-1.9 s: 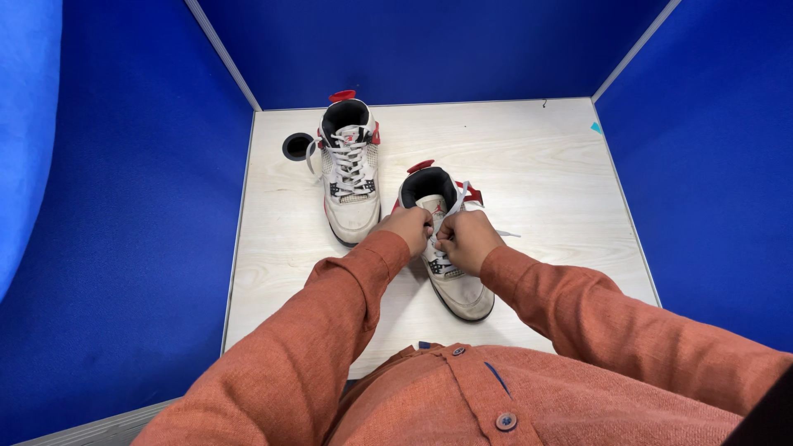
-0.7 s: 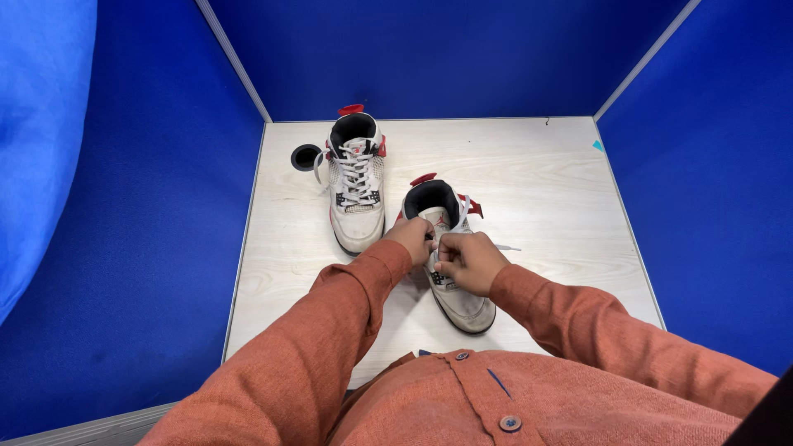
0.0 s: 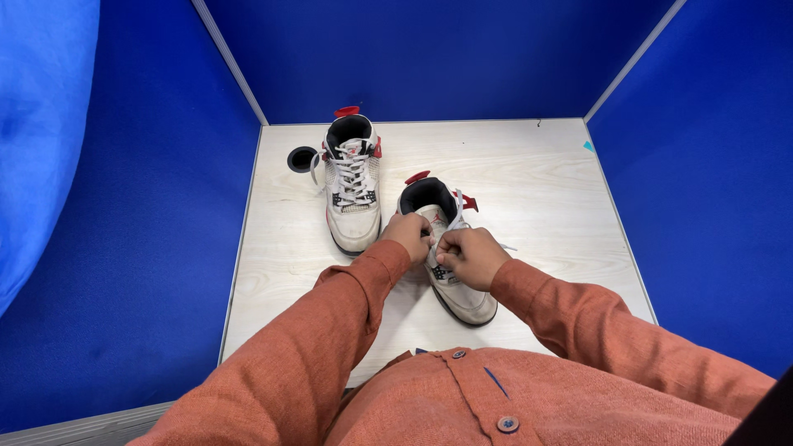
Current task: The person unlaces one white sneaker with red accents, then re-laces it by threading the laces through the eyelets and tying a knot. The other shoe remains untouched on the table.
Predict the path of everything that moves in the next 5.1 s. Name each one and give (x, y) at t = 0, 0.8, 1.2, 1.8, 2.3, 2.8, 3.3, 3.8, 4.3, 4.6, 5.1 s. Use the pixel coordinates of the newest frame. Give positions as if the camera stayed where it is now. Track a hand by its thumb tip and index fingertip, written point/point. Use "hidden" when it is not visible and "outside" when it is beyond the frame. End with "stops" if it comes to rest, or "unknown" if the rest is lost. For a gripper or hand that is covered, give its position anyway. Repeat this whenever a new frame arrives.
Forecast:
white shoelace: (439, 248) (451, 238) (452, 236) (449, 238) (447, 239) (452, 221) (475, 216) (482, 221) (456, 222) (450, 223) (471, 226)
left hand: (432, 238)/(431, 234) (432, 232)/(429, 232) (435, 233)/(432, 234) (434, 232)/(431, 231) (434, 232)/(429, 230) (436, 238)/(432, 233) (492, 228)/(482, 204) (482, 212)/(470, 237) (453, 195)/(464, 205) (448, 199)/(457, 209) (426, 209)/(428, 211)
right hand: (441, 259)/(444, 264) (440, 272)/(444, 270) (440, 276)/(446, 277) (438, 282)/(452, 273) (429, 280)/(428, 275) (451, 206)/(456, 228) (499, 132)/(515, 182) (536, 137)/(536, 181) (466, 205)/(452, 212) (452, 219)/(442, 225) (489, 204)/(492, 226)

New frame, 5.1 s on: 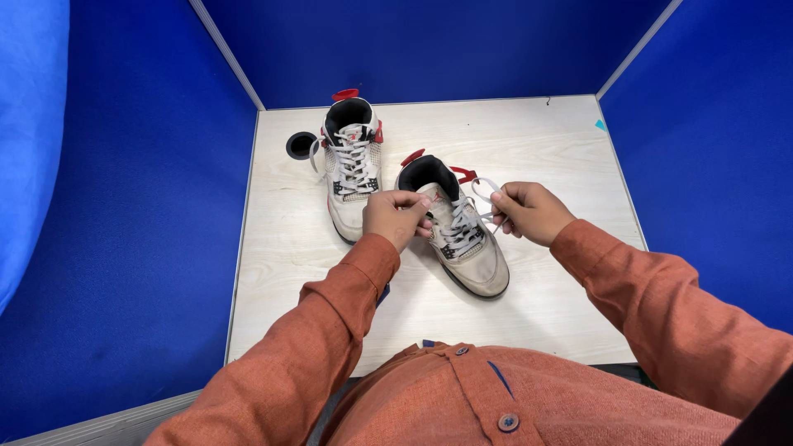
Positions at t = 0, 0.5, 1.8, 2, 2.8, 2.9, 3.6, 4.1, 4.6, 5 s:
white shoelace: (475, 217) (465, 210) (455, 232) (457, 232) (458, 212) (457, 210) (444, 220) (442, 235) stops
left hand: (428, 200)/(430, 202) (450, 229)/(454, 209) (461, 241)/(447, 244) (471, 246)/(448, 248) (434, 173)/(445, 188) (429, 175)/(445, 183) (446, 223)/(446, 233) (445, 221)/(446, 233) (436, 210)/(436, 230) (421, 210)/(419, 224)
right hand: (493, 194)/(496, 216) (467, 178)/(469, 190) (463, 234)/(459, 228) (464, 230)/(460, 223) (460, 220)/(455, 225) (461, 222)/(454, 233) (454, 217)/(449, 239) (447, 248)/(424, 223) (435, 246)/(428, 237) (440, 240)/(438, 230)

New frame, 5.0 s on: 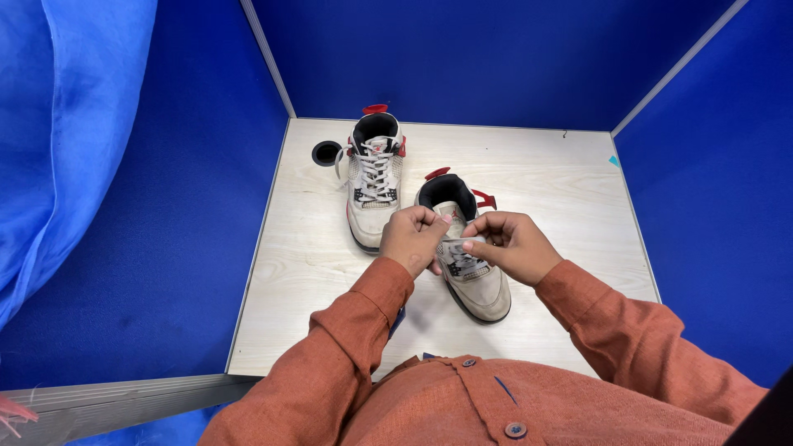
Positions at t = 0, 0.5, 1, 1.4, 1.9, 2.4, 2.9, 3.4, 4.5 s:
white shoelace: (461, 244) (471, 228) (497, 225) (492, 238) (471, 241) (470, 240) (465, 248) (469, 251) (483, 244)
left hand: (449, 217)/(445, 231) (469, 219)/(472, 213) (455, 226)/(453, 223) (449, 241)/(450, 229) (456, 263)/(461, 234) (457, 265)/(463, 231) (456, 260)/(468, 238) stops
right hand: (464, 247)/(463, 239) (476, 224)/(475, 225) (521, 202)/(518, 197) (514, 218)/(514, 202) (470, 258)/(469, 251) (473, 257)/(476, 259) (462, 255)/(465, 257) (464, 263)/(465, 263) (496, 242)/(495, 247)

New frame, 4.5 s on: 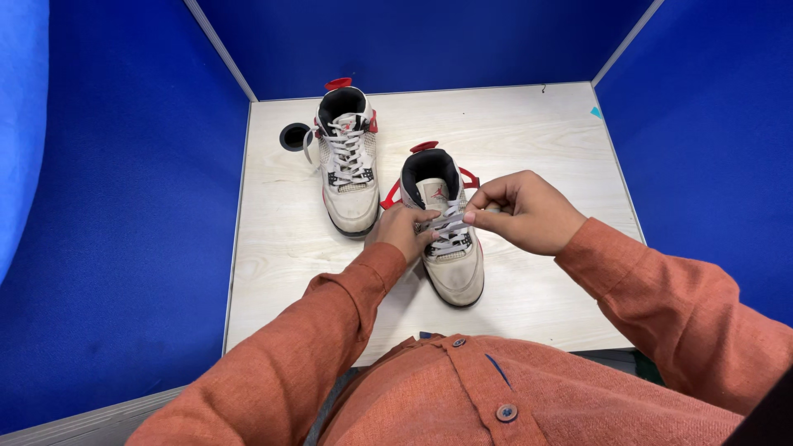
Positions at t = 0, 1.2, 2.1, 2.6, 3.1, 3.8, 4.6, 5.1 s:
white shoelace: (455, 223) (465, 196) (457, 223) (449, 223) (447, 209) (437, 214) (422, 220) (453, 202)
left hand: (437, 238)/(438, 215) (444, 222)/(442, 202) (446, 233)/(450, 224) (465, 219)/(461, 204) (429, 177)/(444, 170) (441, 220)/(436, 218) (413, 222)/(414, 214) (456, 204)/(454, 200)
right hand: (468, 219)/(467, 225) (492, 160)/(488, 159) (464, 244)/(451, 223) (455, 231)/(453, 231) (455, 220)/(448, 210) (452, 208)/(448, 203) (427, 243)/(416, 194) (456, 211)/(447, 197)

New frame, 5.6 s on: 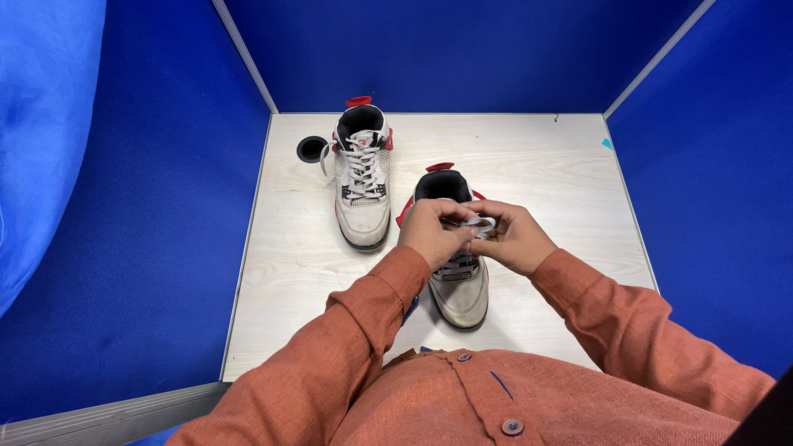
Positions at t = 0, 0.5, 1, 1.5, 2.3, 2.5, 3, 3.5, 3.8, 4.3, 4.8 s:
white shoelace: (476, 227) (476, 226) (487, 226) (464, 244) (451, 254) (449, 251) (448, 250) (447, 249) (447, 247) stops
left hand: (476, 232)/(476, 222) (471, 227)/(468, 212) (448, 235)/(448, 233) (435, 246)/(434, 247) (433, 259)/(436, 240) (434, 261)/(447, 238) (436, 271)/(445, 240) (423, 289)/(446, 229) (422, 286)/(445, 234) (426, 280)/(441, 235) (431, 278)/(439, 238)
right hand: (467, 246)/(457, 216) (483, 223)/(479, 220) (524, 221)/(523, 193) (497, 225)/(481, 207) (458, 255)/(452, 246) (452, 264)/(449, 252) (444, 260)/(449, 257) (442, 258)/(449, 255) stops

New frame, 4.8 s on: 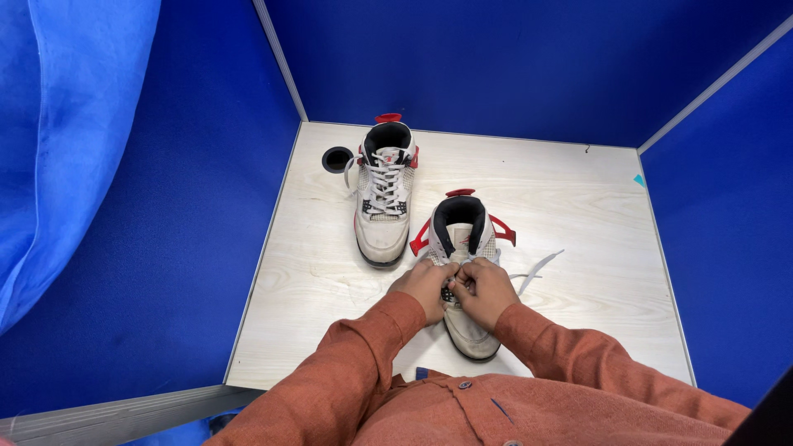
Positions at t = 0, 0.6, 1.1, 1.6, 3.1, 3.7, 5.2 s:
white sneaker with red accents: (466, 276) (467, 277) (466, 277) (461, 275) (463, 264) stops
white shoelace: (461, 271) (462, 275) (461, 277) (457, 277) (460, 266) (461, 267) (509, 240)
left hand: (444, 307)/(456, 267) (444, 310)/(459, 272) (444, 308)/(456, 271) (447, 301)/(453, 271) (444, 275)/(453, 259) (446, 280)/(456, 261) (442, 282)/(456, 254)
right hand: (453, 285)/(463, 287) (456, 288)/(467, 294) (450, 294)/(455, 298) (445, 300)/(453, 306) (449, 287)/(458, 299) (452, 285)/(460, 297) (547, 189)/(542, 199)

